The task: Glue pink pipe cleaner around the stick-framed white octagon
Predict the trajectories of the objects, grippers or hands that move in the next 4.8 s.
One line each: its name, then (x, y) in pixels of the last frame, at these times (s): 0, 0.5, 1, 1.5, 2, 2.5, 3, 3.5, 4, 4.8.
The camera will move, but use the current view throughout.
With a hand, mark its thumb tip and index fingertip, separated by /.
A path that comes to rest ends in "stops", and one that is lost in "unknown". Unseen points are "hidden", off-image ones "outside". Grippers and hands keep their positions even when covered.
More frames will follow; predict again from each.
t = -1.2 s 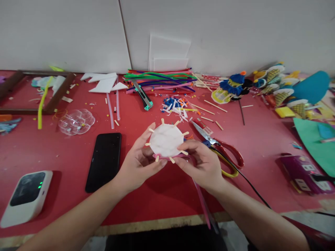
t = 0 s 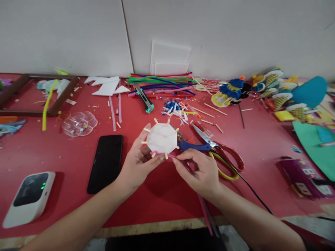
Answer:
stick-framed white octagon: (162, 139) (161, 138) (148, 130) (142, 129) (146, 131) stops
pink pipe cleaner: (192, 169) (186, 195) (176, 179) (174, 179) (177, 178) (178, 178) (178, 180) (178, 180) (178, 178) (177, 176)
blue hot glue gun: (188, 146) (188, 146) (184, 148) (210, 146) (192, 164) (192, 164) (190, 162) (190, 163) (191, 162) (193, 159)
left hand: (167, 155)/(150, 126) (166, 154)/(151, 129) (151, 144)/(136, 122) (147, 143)/(131, 121) (151, 145)/(132, 120) (153, 146)/(134, 123) (152, 146)/(131, 123) stops
right hand: (176, 160)/(178, 164) (169, 169)/(168, 170) (200, 153)/(188, 139) (196, 149)/(195, 149) (189, 168)/(187, 164) (190, 168)/(192, 165) (188, 167)/(190, 165) (188, 167)/(191, 165) (190, 165)/(193, 165) (191, 163)/(195, 163)

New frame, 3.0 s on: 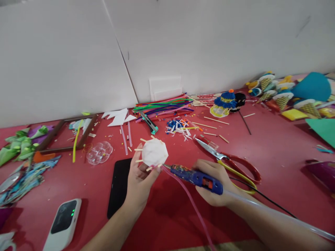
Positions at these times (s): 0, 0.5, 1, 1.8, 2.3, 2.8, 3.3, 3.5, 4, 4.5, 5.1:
stick-framed white octagon: (155, 153) (155, 152) (155, 154) (154, 153) (154, 153) (154, 154) (154, 153) (152, 152) (161, 155) (168, 160) (163, 157)
pink pipe cleaner: (190, 197) (190, 197) (189, 196) (189, 194) (189, 194) (189, 195) (189, 194) (188, 193) (187, 184) (200, 179) (190, 174)
blue hot glue gun: (197, 178) (197, 178) (198, 177) (199, 174) (200, 172) (201, 172) (197, 167) (188, 165) stops
left hand: (161, 165)/(142, 146) (162, 166)/(142, 147) (161, 166)/(142, 147) (161, 165)/(141, 147) (161, 166)/(142, 147) (161, 166)/(142, 148) (160, 165)/(141, 146) (158, 164)/(139, 147) (167, 168)/(150, 148) (174, 175)/(161, 152) (167, 173)/(155, 153)
right hand: (198, 183)/(199, 180) (198, 182)/(200, 181) (200, 181)/(202, 180) (201, 178)/(204, 178) (202, 177)/(205, 177) (201, 175)/(204, 176) (200, 172)/(202, 172) (200, 171)/(191, 161) (180, 181)/(181, 180) (184, 173)/(188, 179) (182, 175)/(188, 181)

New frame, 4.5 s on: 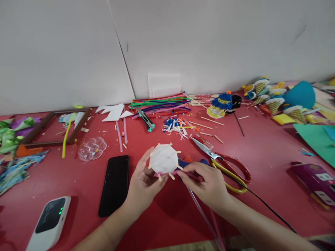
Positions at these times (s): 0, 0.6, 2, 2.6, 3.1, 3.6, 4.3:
pink pipe cleaner: (195, 178) (185, 173) (170, 173) stops
left hand: (169, 174)/(157, 150) (163, 172)/(151, 151) (164, 173)/(151, 148) (164, 171)/(154, 151) (165, 175)/(161, 158) (168, 176)/(154, 152) (164, 172)/(152, 157)
right hand: (180, 172)/(183, 178) (177, 174)/(183, 181) (178, 188)/(170, 180) (182, 181)/(170, 178) (180, 182)/(171, 177) (178, 182)/(171, 177) (179, 177)/(171, 175)

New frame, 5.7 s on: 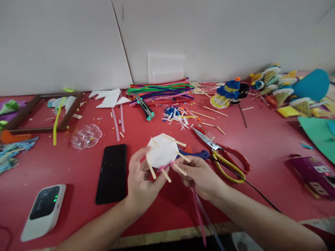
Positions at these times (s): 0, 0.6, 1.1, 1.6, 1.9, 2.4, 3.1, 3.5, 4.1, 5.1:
pink pipe cleaner: (195, 195) (194, 197) (198, 209) (198, 210) (198, 210) (200, 206) (203, 203) (205, 201) (210, 202) (207, 204)
right hand: (172, 163)/(175, 170) (173, 167)/(179, 176) (179, 171)/(174, 171) (178, 174)/(172, 170) (178, 175)/(173, 174) (180, 171)/(174, 171) (182, 164)/(180, 168) (182, 162)/(180, 165) (180, 164)/(180, 165) (178, 172)/(181, 173)

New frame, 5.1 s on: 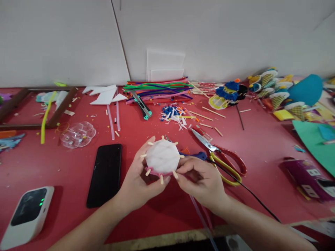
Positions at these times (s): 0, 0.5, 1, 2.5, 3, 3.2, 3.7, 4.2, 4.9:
stick-framed white octagon: (163, 156) (161, 158) (161, 153) (159, 153) (160, 156) (163, 156) (153, 150) (153, 150) (144, 144)
pink pipe cleaner: (204, 209) (190, 184) (208, 216) (213, 215) (153, 170) (155, 172) (191, 210) (168, 199) (169, 199)
blue hot glue gun: (187, 156) (187, 156) (187, 156) (187, 156) (187, 156) (187, 156) (187, 156) (187, 156) (179, 158)
left hand: (170, 177)/(169, 164) (163, 177)/(159, 145) (167, 171)/(154, 140) (166, 170)/(151, 142) (167, 171)/(153, 148) (168, 172)/(156, 150) (164, 166)/(144, 146) (163, 165)/(145, 143) (152, 156)/(135, 134)
right hand: (175, 175)/(178, 176) (175, 175)/(168, 173) (173, 172)/(168, 170) (172, 171)/(172, 174) (174, 174)/(178, 186) (174, 174)/(180, 190) (172, 176)/(172, 182) (166, 179)/(165, 183) (192, 161)/(181, 151)

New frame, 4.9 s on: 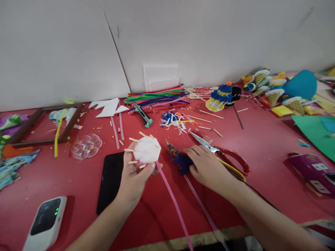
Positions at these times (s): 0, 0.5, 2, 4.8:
pink pipe cleaner: (174, 202) (177, 195) stops
blue hot glue gun: (181, 161) (199, 167) (195, 176) (202, 169)
left hand: (155, 160)/(139, 142) (154, 162)/(135, 142) (154, 165)/(130, 147) (157, 168)/(134, 150)
right hand: (195, 163)/(183, 155) (197, 172)/(196, 172) (194, 179)/(196, 175) (200, 172)/(204, 173)

